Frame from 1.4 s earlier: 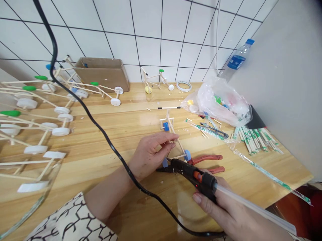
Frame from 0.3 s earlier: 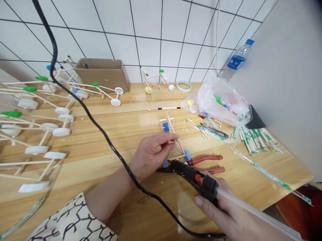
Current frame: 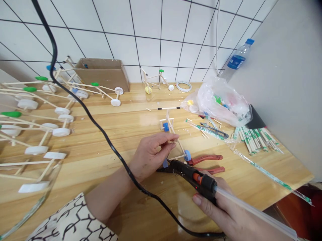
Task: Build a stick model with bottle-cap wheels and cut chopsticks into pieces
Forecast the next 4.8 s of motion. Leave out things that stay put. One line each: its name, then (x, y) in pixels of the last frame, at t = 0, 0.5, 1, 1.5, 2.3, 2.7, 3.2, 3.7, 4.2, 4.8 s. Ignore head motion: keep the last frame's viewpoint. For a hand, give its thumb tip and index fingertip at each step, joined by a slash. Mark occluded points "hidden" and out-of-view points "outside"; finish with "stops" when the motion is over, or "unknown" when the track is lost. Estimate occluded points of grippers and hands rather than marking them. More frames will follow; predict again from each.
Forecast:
black hot glue gun: (200, 180) (201, 180) (201, 180) (201, 181) (208, 183) (216, 190) (212, 188) (208, 187) (207, 186) hidden
right hand: (199, 193)/(194, 189) (200, 193)/(193, 186) (201, 194)/(193, 188) (200, 195)/(193, 186) (205, 196)/(196, 183) (214, 206)/(205, 182) (209, 202)/(205, 187) (207, 201)/(203, 186) (205, 200)/(202, 187) unknown

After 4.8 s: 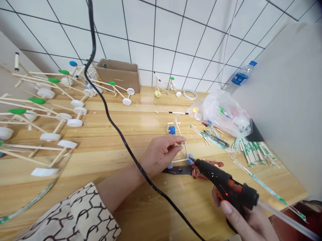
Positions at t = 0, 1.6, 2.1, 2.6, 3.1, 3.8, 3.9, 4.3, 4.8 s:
black hot glue gun: hidden hidden (172, 80) (164, 100) (165, 104) stops
left hand: (180, 146)/(186, 141) (180, 146)/(187, 141) (179, 146)/(186, 140) (179, 147)/(185, 142) (179, 147)/(185, 142) (178, 149)/(183, 142) (178, 149)/(183, 142) (178, 151)/(181, 139) (173, 163)/(174, 155)

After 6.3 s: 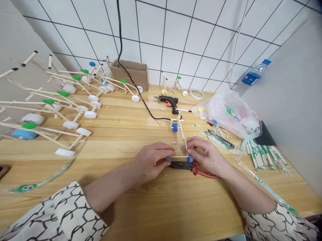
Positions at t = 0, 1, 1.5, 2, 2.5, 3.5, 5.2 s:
left hand: (169, 160)/(177, 155) (170, 159)/(177, 156) (170, 160)/(177, 155) (170, 160)/(178, 155) (170, 161)/(178, 153) (217, 216)/(207, 218) unknown
right hand: (187, 150)/(187, 154) (193, 159)/(188, 149) (192, 162)/(187, 155) (192, 160)/(187, 155) (197, 155)/(193, 149) (230, 123)/(227, 125) (226, 119)/(219, 118)

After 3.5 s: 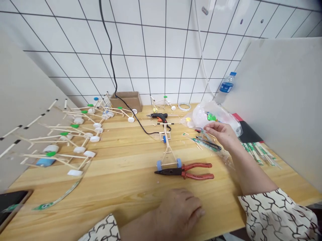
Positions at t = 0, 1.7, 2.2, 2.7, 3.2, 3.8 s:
small zip bag of green clay: (211, 117) (211, 117) (209, 115) (214, 113) (184, 175) (178, 197)
right hand: (204, 128)/(205, 130) (209, 124)/(204, 124) (207, 115)/(207, 113) (212, 112)/(211, 113) (192, 163)/(186, 162) (185, 185)/(181, 184)

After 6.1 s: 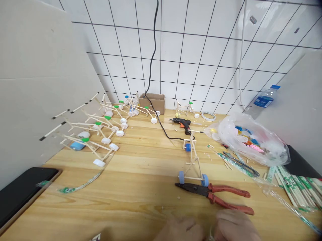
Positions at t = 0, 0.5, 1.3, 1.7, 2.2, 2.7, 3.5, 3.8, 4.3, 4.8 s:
small zip bag of green clay: (211, 235) (215, 217) (211, 207) (213, 212) (214, 214) (214, 219) (215, 225) (213, 228) (210, 223) (211, 230)
left hand: (209, 240)/outside (210, 240)/(212, 237) (200, 215)/(208, 207) (203, 213)/(214, 203) (206, 223)/(218, 203) (209, 229)/(220, 207) (206, 234)/(218, 209) (211, 235)/(219, 214) (202, 226)/(219, 210) (208, 237)/(216, 215)
right hand: (215, 234)/outside (229, 216)/(225, 205) (224, 199)/(213, 194) (223, 201)/(218, 202) (221, 195)/(214, 202) (222, 198)/(219, 214) (216, 210)/(216, 220) (211, 211)/(215, 223) (215, 218)/(214, 221) (208, 224)/(216, 231)

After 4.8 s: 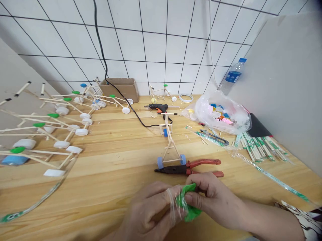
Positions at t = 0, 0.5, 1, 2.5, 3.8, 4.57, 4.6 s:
small zip bag of green clay: (185, 204) (186, 209) (185, 207) (182, 197) (193, 174) (189, 174) (189, 174)
small piece of green clay: hidden hidden hidden (174, 193) (162, 177) (163, 181) (163, 180)
left hand: (182, 211)/(189, 190) (180, 213)/(187, 205) (180, 210)/(190, 200) (176, 198)/(183, 197) (163, 172)/(170, 174) (165, 175)/(169, 176) (165, 175)/(169, 173)
right hand: (181, 200)/(190, 203) (181, 203)/(195, 214) (182, 200)/(188, 209) (188, 204)/(188, 199) (197, 179)/(194, 179) (196, 181)/(193, 180) (196, 181)/(193, 181)

